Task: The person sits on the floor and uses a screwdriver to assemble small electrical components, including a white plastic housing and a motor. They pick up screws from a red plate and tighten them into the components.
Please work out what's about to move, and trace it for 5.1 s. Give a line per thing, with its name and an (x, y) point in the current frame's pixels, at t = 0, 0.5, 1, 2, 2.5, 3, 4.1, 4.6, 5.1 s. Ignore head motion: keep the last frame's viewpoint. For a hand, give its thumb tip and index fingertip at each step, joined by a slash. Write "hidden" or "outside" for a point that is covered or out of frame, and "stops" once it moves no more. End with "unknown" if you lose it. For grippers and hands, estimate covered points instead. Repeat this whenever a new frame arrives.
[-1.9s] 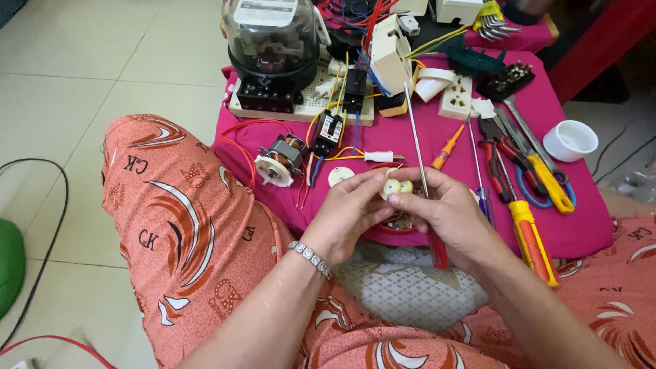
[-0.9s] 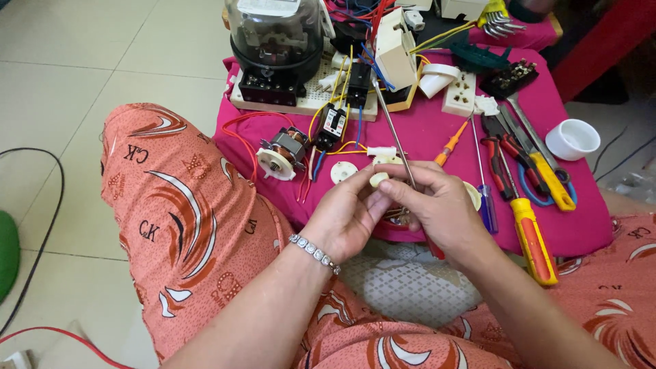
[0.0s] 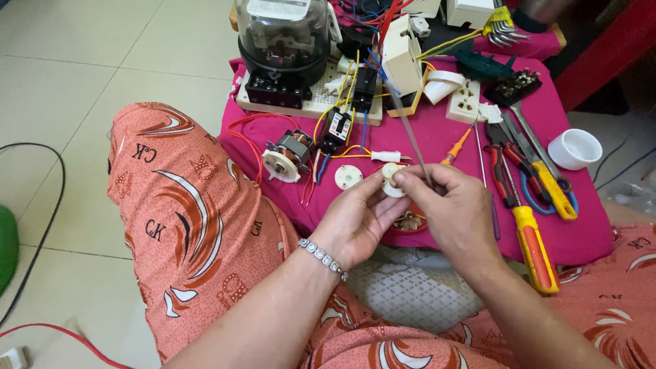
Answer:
long red-handled screwdriver: (424, 169) (423, 174) (440, 170) (434, 177) (424, 183) (426, 182) (496, 193) (465, 179) (427, 175)
white plastic ring plate: (395, 187) (395, 189) (404, 188) (410, 197) (404, 198) (403, 197) (407, 193) stops
small cream plastic gear: hidden hidden hidden hidden (396, 169) hidden (472, 199) hidden hidden
small cream plastic gear: (391, 170) (394, 170) (402, 172) hidden hidden hidden (409, 179) stops
left hand: (383, 170)/(388, 171) (383, 171)/(390, 166) (391, 177)/(396, 159) (398, 174)/(403, 174) (396, 172)/(398, 173) (392, 174)/(395, 175) stops
right hand: (406, 178)/(403, 176) (399, 179)/(404, 172) (416, 162)/(420, 156) (408, 173)/(412, 169) (401, 179)/(403, 173) (406, 176)/(411, 166) (470, 208)/(480, 194) (432, 186)/(429, 169) (409, 189)/(418, 175)

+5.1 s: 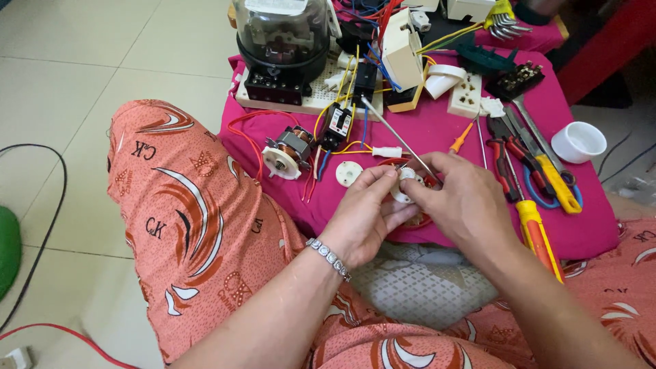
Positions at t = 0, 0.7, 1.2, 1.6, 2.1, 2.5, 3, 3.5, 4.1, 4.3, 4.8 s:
long red-handled screwdriver: (428, 171) (424, 172) (477, 169) (517, 196) (512, 199) (481, 182) (424, 191) (419, 190) (440, 190) (439, 189) (438, 181)
white plastic ring plate: (406, 189) (398, 189) (395, 184) (350, 157) (354, 160) (372, 166) (400, 187) (400, 185) (410, 192) (407, 192) (403, 192)
small cream plastic gear: (408, 174) (401, 168) (454, 165) (490, 196) (470, 200) stops
small cream plastic gear: hidden hidden (405, 184) (357, 153) (362, 157) (383, 166) (397, 176) (412, 186) (422, 194) (419, 193) (419, 183)
left hand: (391, 173)/(396, 171) (383, 170)/(385, 170) (380, 168)/(385, 167) (329, 145)/(333, 143) (334, 147)/(339, 146) (355, 148)/(361, 145) (381, 170)/(387, 170) (382, 170)/(393, 167) (396, 173)/(403, 175) (393, 173)/(400, 172) (391, 171)/(401, 169)
right hand: (411, 186)/(419, 172) (409, 179)/(415, 171) (455, 176)/(461, 174) (493, 205)/(497, 202) (484, 211)/(492, 200) (453, 188)/(450, 175) (406, 206)/(405, 177) (415, 206)/(401, 173) (426, 210)/(420, 185) (422, 209)/(418, 185) (422, 194)/(417, 177)

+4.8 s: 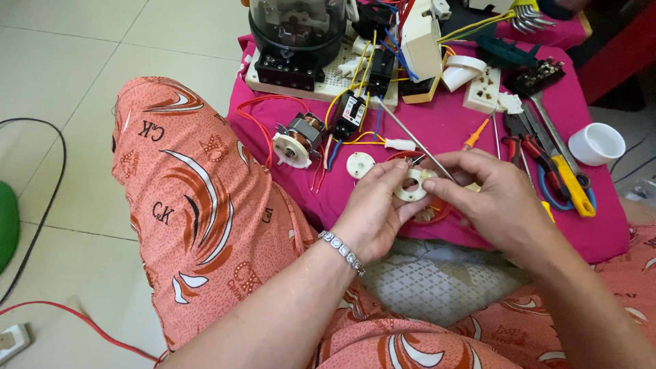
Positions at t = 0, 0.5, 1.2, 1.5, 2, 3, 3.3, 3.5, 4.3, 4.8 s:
long red-handled screwdriver: (449, 176) (519, 186) (464, 185) (437, 189) (453, 192) (461, 192) (458, 190) (459, 193) (446, 187) (513, 197)
white plastic ring plate: (411, 186) (367, 162) hidden hidden hidden hidden hidden hidden hidden (467, 195)
small cream plastic gear: (428, 177) (496, 187) hidden hidden hidden hidden hidden hidden hidden hidden
left hand: (400, 164)/(409, 162) (355, 139)/(359, 139) (334, 179)/(329, 183) (338, 177)/(339, 177) (391, 187)/(392, 190) (378, 176)/(369, 169) (328, 182)/(318, 184) (327, 178)/(323, 180) (431, 154)/(434, 169) (349, 170)/(348, 141)
right hand: (432, 188)/(427, 171) (495, 194)/(507, 184) (443, 197)/(442, 189) (418, 206)/(415, 198) (432, 201)/(430, 193) (439, 202)/(438, 192) (437, 199)/(435, 190) (437, 201)/(434, 191) (424, 197)/(419, 189) (480, 204)/(486, 198)

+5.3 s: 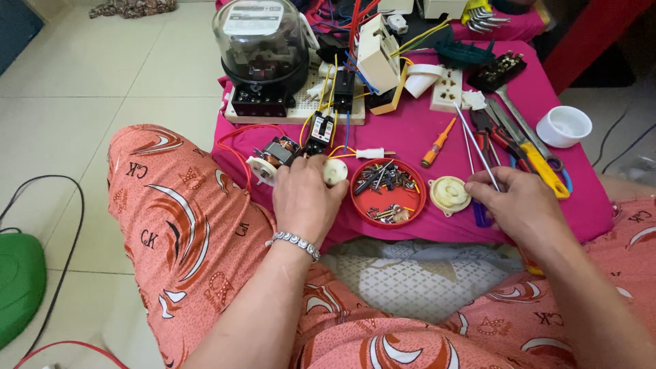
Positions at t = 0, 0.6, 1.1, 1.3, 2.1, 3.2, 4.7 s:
long red-handled screwdriver: (496, 186) (497, 188) (497, 188) (509, 182) (547, 193) outside (302, 130)
small electric motor with white flange: (273, 159) (273, 159) (273, 159) (273, 159) (273, 159) (273, 159) (186, 121)
cream plastic gear housing cup: (449, 196) (449, 196) (449, 196) (449, 196) (512, 203) (606, 192) (263, 144)
white plastic disc with holes: (334, 171) (457, 185) (460, 192) (467, 188) (505, 195) (621, 181) (265, 132)
left hand: (339, 180)/(323, 162) (457, 196)/(446, 168) (457, 210)/(456, 165) (462, 207)/(467, 151) (503, 219)/(521, 160) (469, 206)/(472, 166) (156, 116)/(171, 111)
right hand: (472, 191)/(473, 189) (485, 192)/(476, 190) (483, 193)/(476, 191) (489, 179)/(482, 194) (522, 198)/(508, 191) (643, 196)/(635, 187) (284, 139)/(284, 133)

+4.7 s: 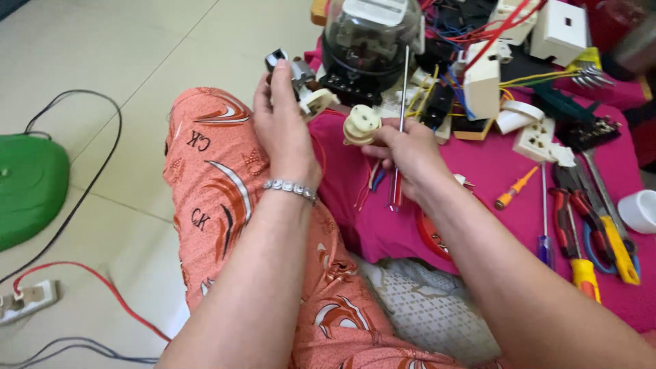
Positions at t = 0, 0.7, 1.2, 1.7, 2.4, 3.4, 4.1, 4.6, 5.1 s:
long red-handled screwdriver: (401, 129) (402, 133) (544, 264) (535, 320) (535, 314) (532, 303) (542, 308) (533, 302) (526, 298)
small electric motor with white flange: (300, 82) (325, 87) (450, 162) (452, 186) (448, 195) stops
white plastic disc with holes: (364, 118) (358, 130) stops
left hand: (281, 68)/(286, 64) (285, 72)/(319, 66) (431, 116)/(445, 131) (431, 148)/(442, 159) (446, 164)/(420, 158) (450, 164)/(419, 156) (429, 153)/(436, 158) (438, 153)/(443, 161) (444, 159)/(438, 161)
right hand: (379, 132)/(379, 125) (381, 138)/(381, 123) (540, 281)/(529, 243) (530, 335)/(511, 282) (541, 331)/(523, 285) (548, 320)/(516, 276) (557, 327)/(526, 279) (546, 321)/(516, 276) (547, 315)/(508, 271)

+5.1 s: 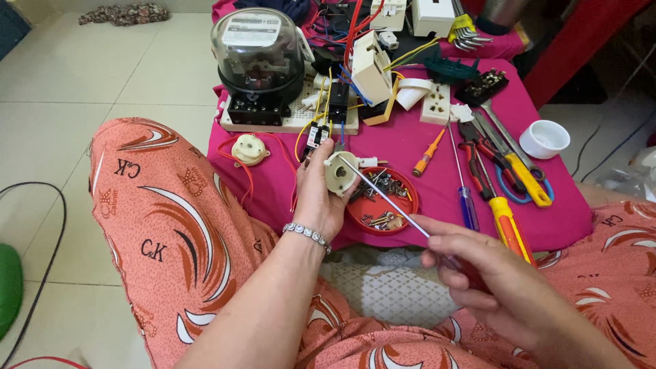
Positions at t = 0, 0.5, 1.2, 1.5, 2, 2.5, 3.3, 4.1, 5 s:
long red-handled screwdriver: (425, 234) (430, 239) (438, 240) (441, 248) (444, 255) (437, 263) (432, 266) (428, 270) (457, 247)
small electric motor with white flange: (338, 170) (339, 166) (338, 166) (338, 166) (348, 168) (350, 165) (354, 166) (355, 165) (348, 182)
left hand: (326, 144)/(329, 148) (337, 142)/(326, 141) (342, 146)/(326, 141) (354, 153)/(326, 137) (369, 171)/(338, 142) (369, 172)/(341, 142) (378, 174)/(348, 142) (378, 173)/(349, 141) (343, 140)/(345, 150)
right hand: (439, 240)/(410, 218) (451, 232)/(455, 253) (455, 239)/(428, 235) (439, 258)/(422, 247) (444, 243)/(419, 250) (427, 251)/(417, 255) (411, 235)/(408, 239) (396, 212)/(389, 213) (422, 236)/(399, 210)

